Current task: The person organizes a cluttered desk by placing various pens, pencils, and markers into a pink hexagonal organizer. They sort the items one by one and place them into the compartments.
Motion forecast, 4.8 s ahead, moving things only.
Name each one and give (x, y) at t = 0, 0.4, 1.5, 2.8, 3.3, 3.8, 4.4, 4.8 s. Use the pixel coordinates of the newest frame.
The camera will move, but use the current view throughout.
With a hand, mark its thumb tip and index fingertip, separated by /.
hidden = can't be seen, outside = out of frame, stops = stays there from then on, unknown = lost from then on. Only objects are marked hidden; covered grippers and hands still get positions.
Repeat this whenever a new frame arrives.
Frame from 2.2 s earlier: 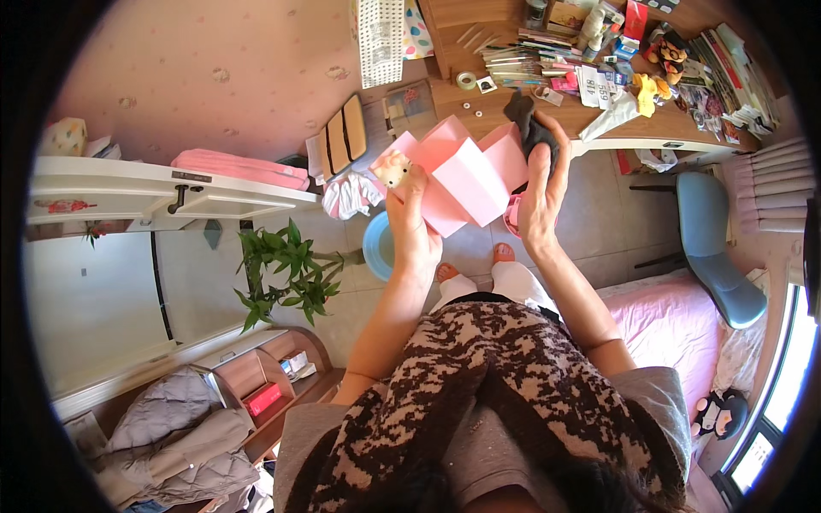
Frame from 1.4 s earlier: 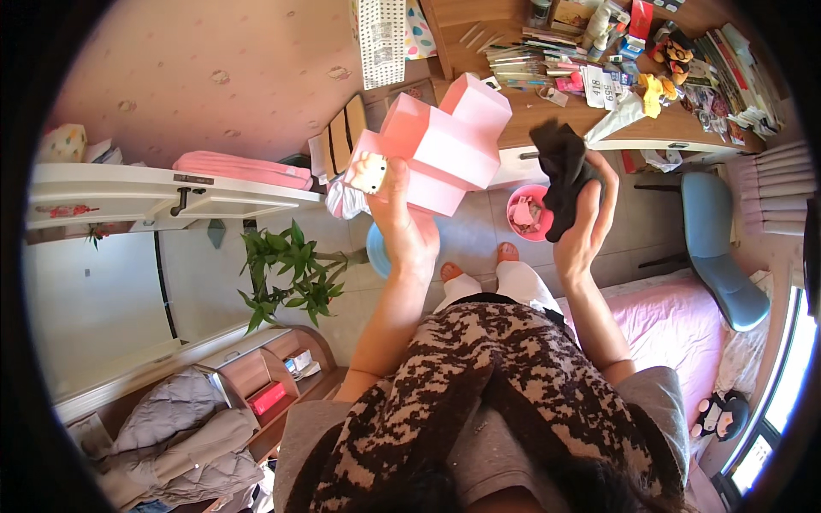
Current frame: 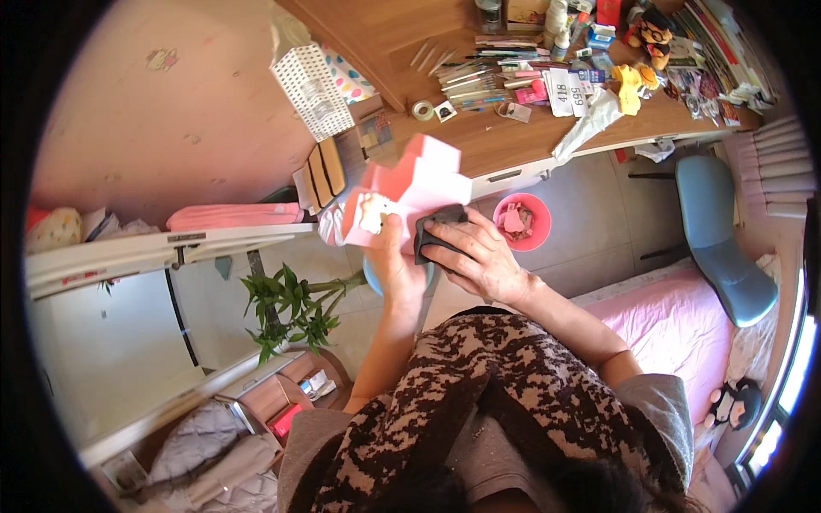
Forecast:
pink hexagonal organizer: (408, 192) (366, 180) (425, 70) (417, 46) (409, 46) stops
black cloth: (439, 231) (472, 153) stops
left hand: (379, 217)/(365, 192) (359, 198)/(335, 177) (440, 95)/(406, 67) (423, 68)/(421, 59) (418, 67)/(424, 46) (422, 78)/(428, 60) (437, 86)/(431, 68) (448, 82)/(447, 64)
right hand: (451, 262)/(437, 241) (469, 162)/(467, 143) (444, 90)/(439, 73) (449, 88)/(450, 76) (449, 89)/(450, 76) (448, 88)/(451, 73) (468, 65)/(462, 56) (488, 68)/(482, 58)

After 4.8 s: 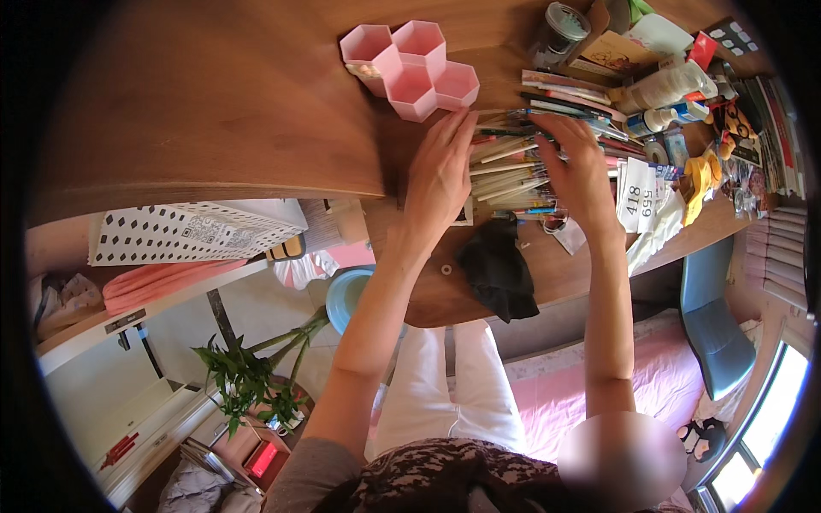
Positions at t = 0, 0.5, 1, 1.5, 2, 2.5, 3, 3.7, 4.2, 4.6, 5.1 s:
bundle of clear pen refills: (503, 131) (503, 125) (503, 121) (528, 138) (553, 139) (571, 139) (513, 146) (373, 2) (371, 43) stops
left hand: (469, 144)/(474, 113) (478, 140)/(480, 128) (477, 136)/(470, 130) (512, 161)/(512, 150) (506, 146)/(510, 133) (483, 159)/(484, 128) (497, 181)/(502, 150) (444, 177)/(436, 146) stops
right hand: (545, 139)/(538, 117) (518, 141)/(510, 109) (549, 146)/(557, 119) (535, 119)/(524, 124) (569, 112)/(549, 114) (586, 118)/(578, 119) (480, 157)/(492, 138) (347, 17)/(372, 15) outside/(429, 2) (518, 78)/(512, 63) (423, 71)/(443, 26)

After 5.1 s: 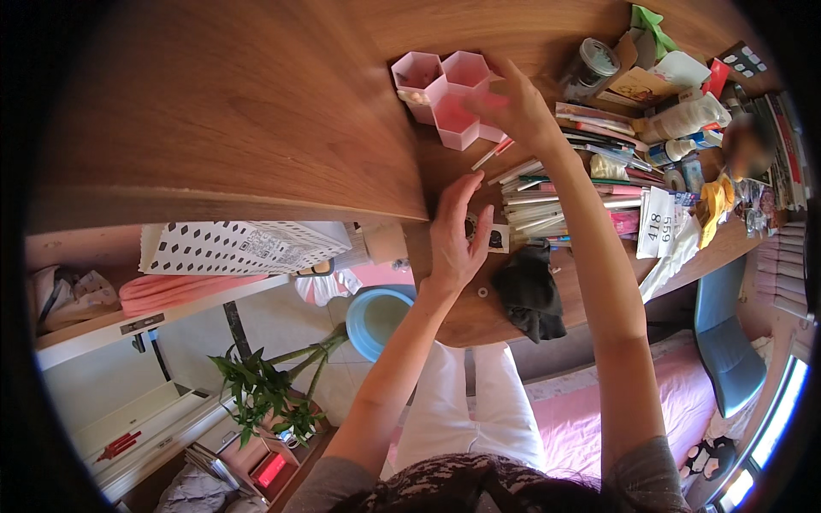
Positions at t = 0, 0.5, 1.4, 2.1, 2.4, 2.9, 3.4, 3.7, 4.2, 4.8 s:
pink hexagonal organizer: (449, 97) (527, 123) (614, 123) (523, 101) (447, 99) stops
bundle of clear pen refills: (418, 72) (482, 133) (553, 178) (514, 239) (497, 254) (529, 217) (528, 241) (526, 239) (545, 199) (470, 63)
left hand: (484, 207)/(478, 175) (488, 212)/(465, 165) (535, 149)/(555, 145) (490, 254)/(517, 254) (479, 268)/(506, 264) (504, 234)/(518, 234) (519, 254)/(509, 215) (496, 219)/(526, 207) (498, 192)/(509, 170) (471, 240)/(472, 216)
right hand: (464, 102)/(481, 58) (556, 137)/(573, 70) (612, 164)/(573, 125) (548, 108)/(561, 49) (453, 100)/(477, 63) (535, 219)/(531, 176) (538, 247)/(537, 215) (512, 239)/(518, 215) (517, 201)/(523, 179) (451, 61)/(459, 51)

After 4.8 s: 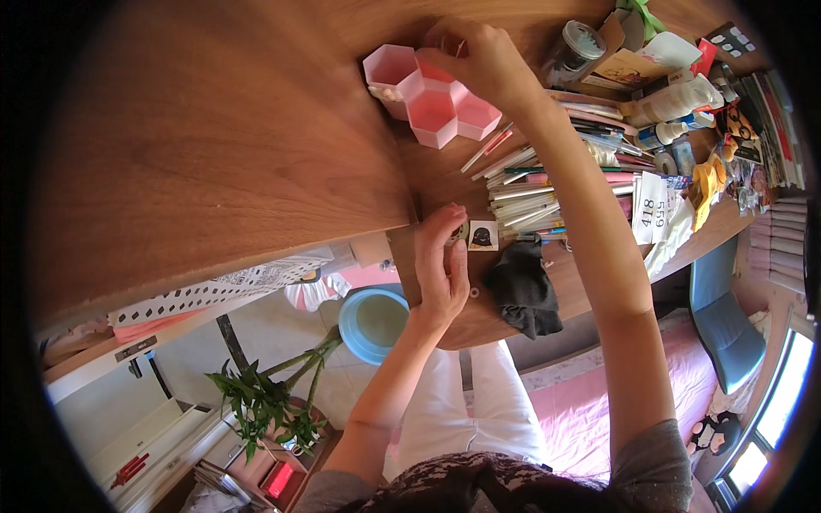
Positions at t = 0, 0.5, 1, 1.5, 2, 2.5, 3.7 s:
left hand: (460, 240)/(459, 215) (460, 231)/(460, 208) (483, 208)/(486, 182) (486, 158)/(488, 143) (486, 162)/(481, 157) (500, 164)/(496, 159) (461, 214)/(466, 194)
right hand: (427, 50)/(436, 40) (586, 106)/(585, 104) (571, 182)/(562, 165) (579, 196)/(573, 180) (581, 198)/(575, 179) (617, 242)/(614, 220) (510, 62)/(508, 47)

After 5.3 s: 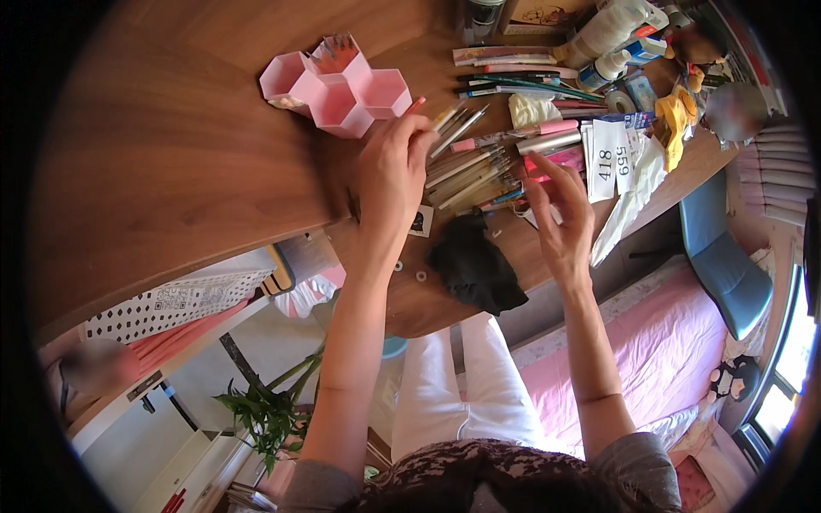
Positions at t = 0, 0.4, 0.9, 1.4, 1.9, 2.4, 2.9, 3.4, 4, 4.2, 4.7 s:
few white pen refills: (454, 128) (454, 128) (454, 128) (454, 128) (465, 119) (450, 107) (429, 135) (395, 179) (348, 166) (355, 164) (369, 129)
clear pen refill: hidden hidden hidden hidden hidden (496, 164) (466, 143) hidden hidden hidden hidden
left hand: (428, 136)/(426, 126) (408, 184)/(388, 152) (394, 210)/(382, 185) (437, 180)/(431, 147) (446, 138)/(434, 120) (439, 133)/(423, 120) (431, 160)/(446, 148) (387, 190)/(397, 172) (352, 176)/(375, 147) (355, 177)/(381, 156) (367, 154)/(400, 138)
right hand: (533, 187)/(534, 157) (452, 98)/(454, 89) (344, 24)/(354, 4) (533, 160)/(530, 145) (539, 195)/(535, 180) (514, 174)/(511, 153) (470, 129)/(466, 135) (358, 28)/(355, 7) (384, 42)/(386, 29) (349, 40)/(351, 25) (369, 115)/(366, 116)

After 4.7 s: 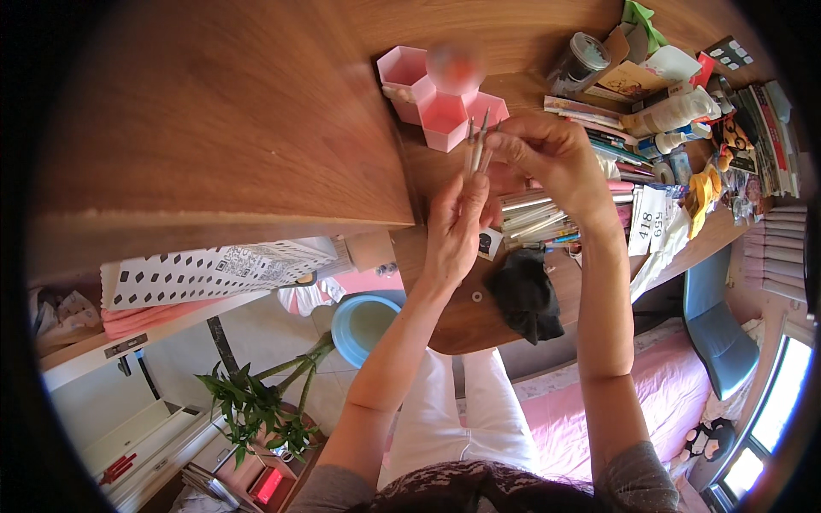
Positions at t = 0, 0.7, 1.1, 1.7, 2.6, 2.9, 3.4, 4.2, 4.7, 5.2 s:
few white pen refills: (477, 149) (477, 175) (459, 177) hidden hidden hidden hidden hidden hidden hidden
white pen: hidden hidden hidden hidden hidden hidden hidden (533, 198) (540, 200) (538, 174)
left hand: (476, 172)/(498, 166) (476, 196)/(497, 182) (468, 194)/(492, 181) (495, 203)/(467, 154) (489, 217)/(484, 182) (490, 217)/(484, 183) (488, 218)/(485, 185) (516, 208)/(520, 186) (520, 208)/(517, 191) (524, 191)/(516, 187)
right hand: (494, 137)/(484, 137) (480, 151)/(470, 156) (493, 43)/(491, 36) (498, 47)/(496, 37) (441, 81)/(436, 54) (448, 72)/(439, 53) (470, 62)/(457, 45) (596, 184)/(592, 171) (613, 199)/(616, 181) (608, 217)/(606, 198)

